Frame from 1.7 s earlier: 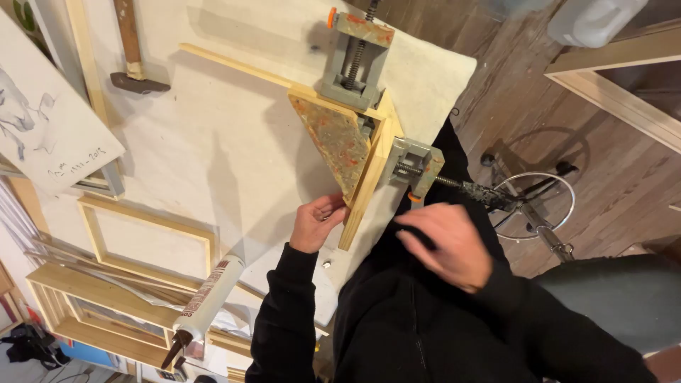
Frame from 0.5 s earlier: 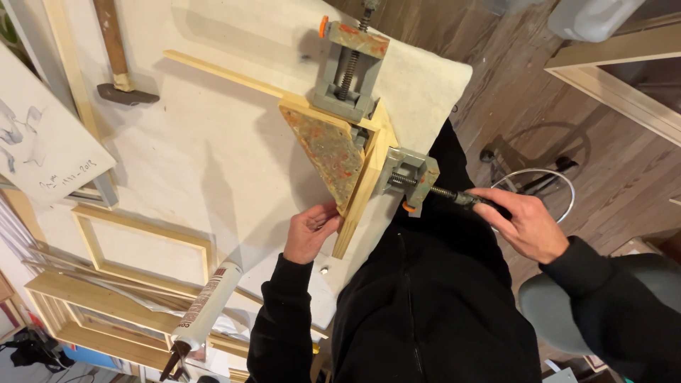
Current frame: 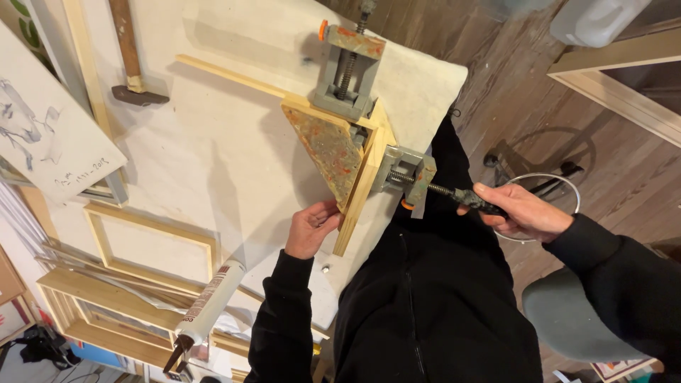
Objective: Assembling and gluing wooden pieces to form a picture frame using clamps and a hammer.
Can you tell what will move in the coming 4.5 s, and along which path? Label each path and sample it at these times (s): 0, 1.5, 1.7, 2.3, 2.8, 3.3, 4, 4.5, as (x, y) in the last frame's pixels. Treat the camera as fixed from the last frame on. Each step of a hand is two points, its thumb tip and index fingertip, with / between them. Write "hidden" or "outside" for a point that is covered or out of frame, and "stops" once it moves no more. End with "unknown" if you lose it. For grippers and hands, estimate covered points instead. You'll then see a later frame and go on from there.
black clamp screw handle: (479, 202) (464, 215) (464, 215) (464, 215) (464, 215) (495, 183) (500, 168) (470, 208)
black clamp screw handle: (367, 7) (367, 7) (367, 7) (367, 7) (367, 7) outside outside outside
left hand: (337, 218)/(339, 199) (381, 180)/(376, 169) (398, 178)/(381, 157) (398, 157)/(381, 141) (438, 192)/(426, 207) (509, 160)/(518, 178) (505, 146)/(509, 154) (374, 253)/(358, 255)
right hand: (480, 186)/(461, 216) (391, 130)/(408, 125) (393, 132)/(407, 128) (475, 108)/(501, 100) (429, 22)/outside outside outside outside

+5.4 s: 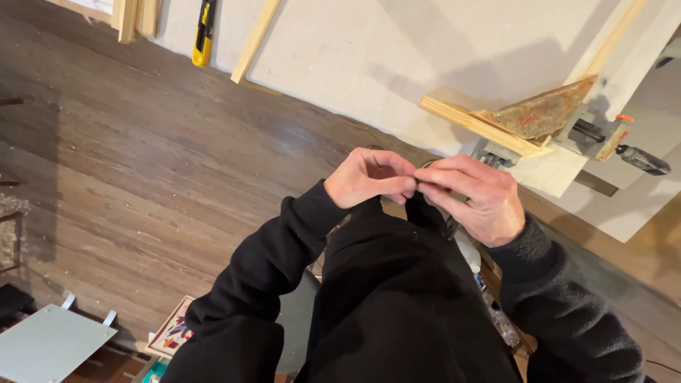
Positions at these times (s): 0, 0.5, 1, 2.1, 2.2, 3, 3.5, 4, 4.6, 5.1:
small stack of metal V-nails: (414, 181) (410, 195) (418, 201) (357, 71) stops
single metal V-nail: hidden hidden hidden (466, 181) (464, 180) (507, 226) (572, 234) (560, 151) (558, 146) hidden
left hand: (406, 183)/(415, 178) (401, 195)/(410, 195) (406, 193)/(417, 196) (404, 123)/(408, 109) (431, 173)/(439, 164) (500, 230)/(508, 220) (436, 223)/(439, 223) (540, 168)/(547, 160) (552, 159)/(556, 149) (551, 155)/(555, 151)
right hand: (424, 190)/(419, 173) (416, 200)/(414, 187) (422, 208)/(429, 200) (478, 179)/(473, 192) (477, 182)/(473, 194) (512, 227)/(508, 227) (587, 229)/(580, 230) (570, 156)/(572, 149) (572, 152)/(570, 143) unknown

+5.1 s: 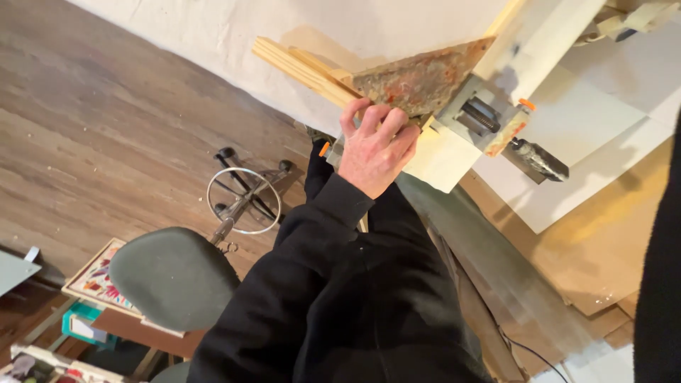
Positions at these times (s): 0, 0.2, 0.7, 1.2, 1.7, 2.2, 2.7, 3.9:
wooden-handled hammer: hidden hidden (622, 151) (452, 207) (439, 200) (439, 200) (460, 200) (451, 189)
left hand: (411, 136)/(412, 130) (414, 136)/(416, 129) (414, 143)/(414, 140) (415, 142)/(416, 138) (413, 145)/(414, 137) (412, 145)/(413, 137) (411, 142)/(410, 138) (415, 134)/(436, 65)

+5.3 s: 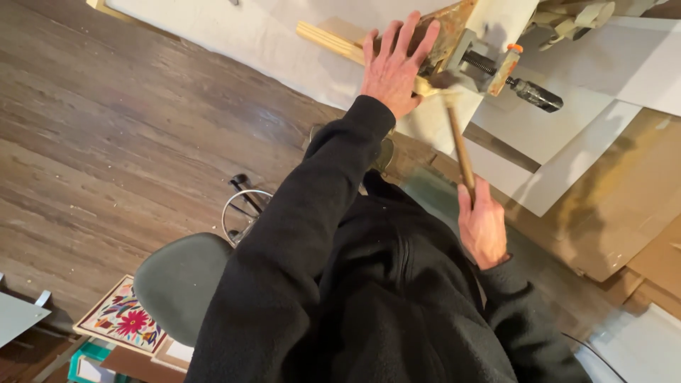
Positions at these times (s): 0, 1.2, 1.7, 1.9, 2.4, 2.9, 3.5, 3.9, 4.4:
wooden-handled hammer: (456, 133) (490, 129) (603, 43) outside outside outside stops
black clamp screw handle: (537, 95) (537, 95) (537, 95) (537, 95) (537, 95) (529, 90) (555, 84) (560, 79) (549, 87)
left hand: (420, 94)/(436, 17) (425, 93)/(442, 14) (420, 93)/(438, 64) (424, 106)/(432, 85) (388, 152)/(366, 157) (373, 153)/(363, 167) (391, 166)/(375, 161) (367, 164)/(370, 165) (374, 164)/(355, 157)
right hand: (465, 187)/(472, 173) (481, 185)/(484, 176) (595, 101)/(593, 99) outside outside (514, 108)/(528, 113) (557, 66)/(540, 102) (547, 98)/(544, 103) (558, 80)/(538, 110)

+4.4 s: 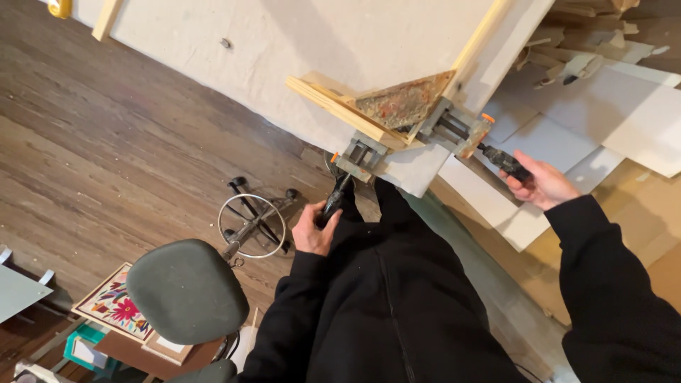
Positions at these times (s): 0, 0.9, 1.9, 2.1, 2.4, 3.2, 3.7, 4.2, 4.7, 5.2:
paint-stained triangular block: (406, 103) (406, 103) (391, 59) (377, 58) stops
L-shaped wooden frame piece: (468, 53) (468, 53) (452, 70) (455, 66) (420, 78) (99, 92) (56, 104) (61, 123) (52, 123) (51, 121)
black clamp screw handle: (507, 163) (492, 164) stops
left hand: (339, 213)/(323, 203) (383, 143)/(359, 95) (380, 111)/(381, 73) (378, 146)/(385, 111) (335, 117)/(347, 94) outside outside outside outside outside
right hand: (520, 154)/(501, 177) (539, 155)/(550, 151) (446, 80)/(463, 79) (448, 73)/(465, 69) (433, 41)/(450, 24) outside outside outside outside outside

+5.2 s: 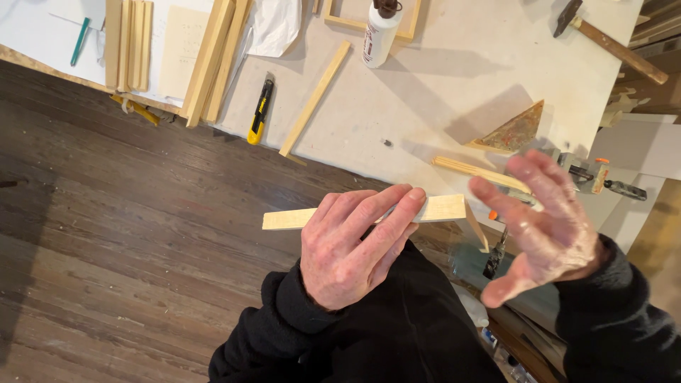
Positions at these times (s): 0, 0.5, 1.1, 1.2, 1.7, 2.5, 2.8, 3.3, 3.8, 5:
L-shaped wooden frame piece: (434, 209) (436, 212) (315, 171) (316, 155) (323, 111) (324, 108) (338, 103) stops
yellow and black utility knife: (261, 111) (261, 111) (261, 111) (261, 111) (261, 111) (261, 111) (261, 111) (266, 101) (331, 120) (639, 180)
left hand: (409, 223)/(417, 188) (406, 225)/(420, 192) (281, 226)/(269, 216) (293, 218)/(281, 210) (316, 175)/(305, 168) (310, 170)/(300, 162) (310, 174)/(299, 166) (270, 127)/(251, 109) (333, 151)/(324, 132) (622, 199)/(611, 196)
right hand: (486, 305)/(529, 204) (508, 320)/(507, 196) (547, 204)/(556, 179) (548, 205)/(551, 187) (489, 247)/(490, 224) (461, 249)/(455, 211) (454, 258)/(459, 227) (464, 250)/(461, 234) (527, 271)/(507, 287) (662, 280)/(622, 237)

